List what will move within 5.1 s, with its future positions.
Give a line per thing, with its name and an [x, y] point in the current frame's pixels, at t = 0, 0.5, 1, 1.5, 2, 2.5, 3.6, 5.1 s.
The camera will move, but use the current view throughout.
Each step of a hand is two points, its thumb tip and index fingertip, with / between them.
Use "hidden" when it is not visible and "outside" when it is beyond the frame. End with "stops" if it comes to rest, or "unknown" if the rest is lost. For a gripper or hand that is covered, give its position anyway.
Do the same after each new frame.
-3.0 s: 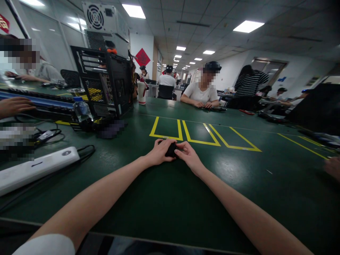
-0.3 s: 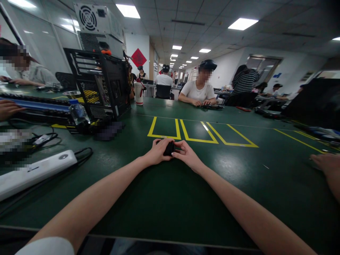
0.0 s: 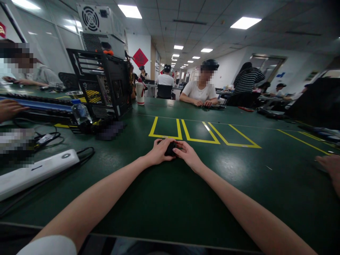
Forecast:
right hand: [174, 149]/[174, 143] [174, 149]/[175, 144] [175, 152]/[176, 146] [175, 151]/[175, 145] [174, 152]/[174, 145] [175, 152]/[175, 145] [180, 153]/[181, 145] [258, 193]/[259, 188]

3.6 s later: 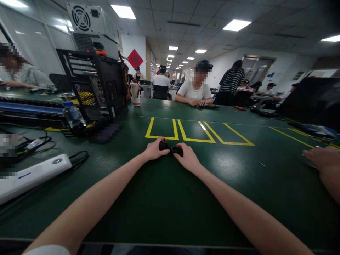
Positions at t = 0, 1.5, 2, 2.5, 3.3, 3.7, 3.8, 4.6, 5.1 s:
black computer mouse: [164, 146] hidden hidden [62, 189] [169, 144] [169, 147] stops
right hand: [176, 154]/[177, 146] [252, 191]/[253, 185] [245, 195]/[244, 190] [230, 191]/[229, 186] [171, 144]/[170, 139] [172, 149]/[171, 143] stops

